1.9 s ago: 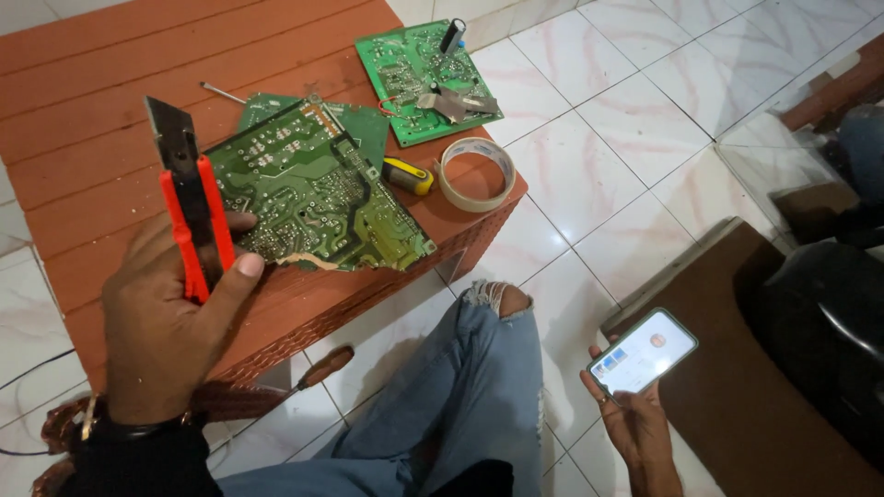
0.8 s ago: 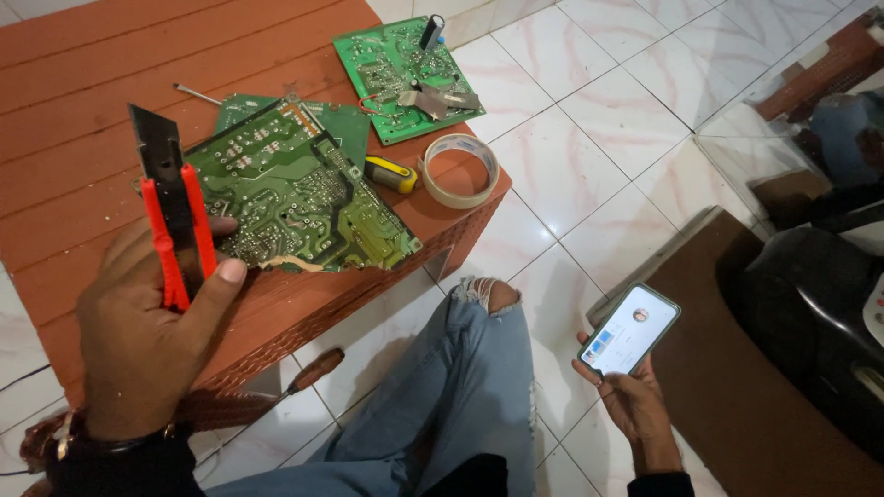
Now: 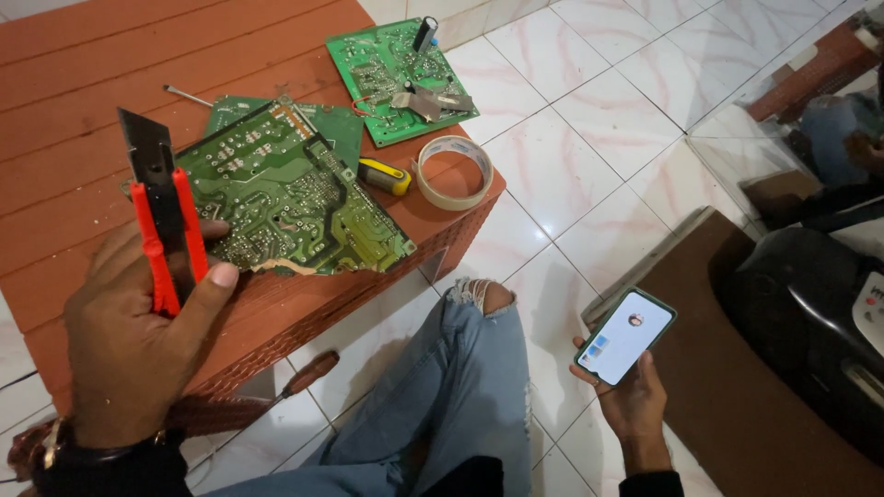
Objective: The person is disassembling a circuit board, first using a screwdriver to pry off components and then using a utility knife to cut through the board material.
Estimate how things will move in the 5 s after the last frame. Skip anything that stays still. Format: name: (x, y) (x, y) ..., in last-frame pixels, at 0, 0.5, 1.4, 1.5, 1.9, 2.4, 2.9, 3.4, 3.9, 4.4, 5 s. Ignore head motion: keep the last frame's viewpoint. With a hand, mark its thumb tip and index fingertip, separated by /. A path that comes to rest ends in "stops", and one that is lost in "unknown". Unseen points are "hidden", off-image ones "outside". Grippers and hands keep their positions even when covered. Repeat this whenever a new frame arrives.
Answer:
red utility knife: (166, 220) (167, 223) (174, 219) (172, 223) (173, 221) (178, 222) (177, 221) (166, 205) (292, 218) (405, 230) (398, 213)
smartphone: (624, 338) (611, 364) (660, 359) (657, 359) (657, 361) (656, 362) (657, 363) (648, 373) (648, 373) (648, 373) hidden
left hand: (227, 278)/(219, 265) (228, 279)/(220, 263) (233, 275)/(225, 251) (232, 276)/(223, 262) (236, 276)/(224, 263) (235, 278)/(226, 269) (235, 275)/(226, 260) (234, 270)/(230, 247) (323, 284)/(307, 249) (258, 264)/(198, 209) (148, 233)/(42, 158)
right hand: (647, 353)/(623, 321) (637, 350)/(630, 346) (643, 380)/(630, 375) (637, 382)/(625, 376) (633, 378)/(628, 377) (627, 377)/(625, 378) (623, 381)/(621, 377) (578, 366)/(581, 391) (362, 274)/(345, 226) (369, 228)/(354, 176) (355, 210)/(357, 150)

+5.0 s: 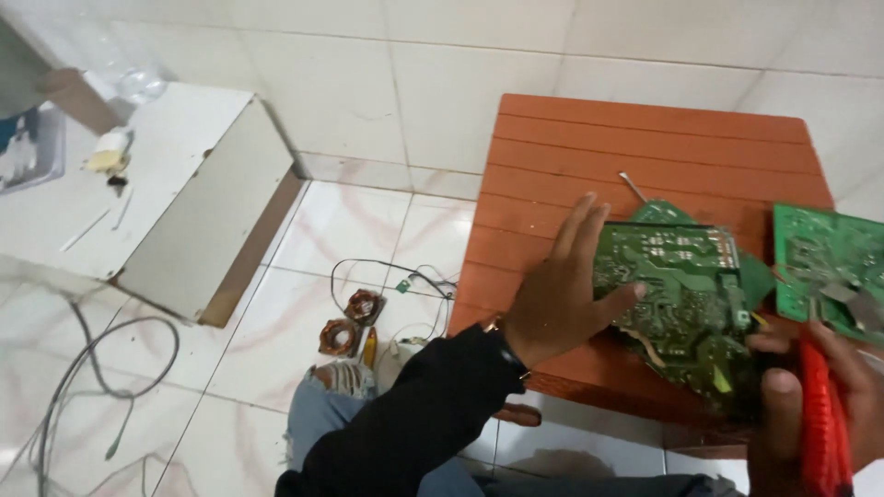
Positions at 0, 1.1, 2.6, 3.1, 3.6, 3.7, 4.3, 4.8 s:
red utility knife: (823, 407) (783, 347) (787, 271) (815, 287) (801, 284) (792, 281) (785, 282) (779, 281)
broken olive-green circuit board: (677, 304) (682, 294) (657, 325) (648, 320) (656, 329) stops
left hand: (637, 289)/(602, 207) (613, 253)/(611, 249) (643, 235)/(635, 229) (658, 228)/(655, 231) (646, 221)/(643, 243) (645, 219)/(642, 244) (641, 219)/(639, 245) (638, 212)/(621, 248)
right hand: (779, 372)/(812, 325) (754, 357)/(750, 322) (717, 245)/(719, 214) (716, 250)/(730, 231) (703, 254)/(701, 239) (697, 255)/(694, 239) (699, 250)/(691, 237) (689, 254)/(683, 239)

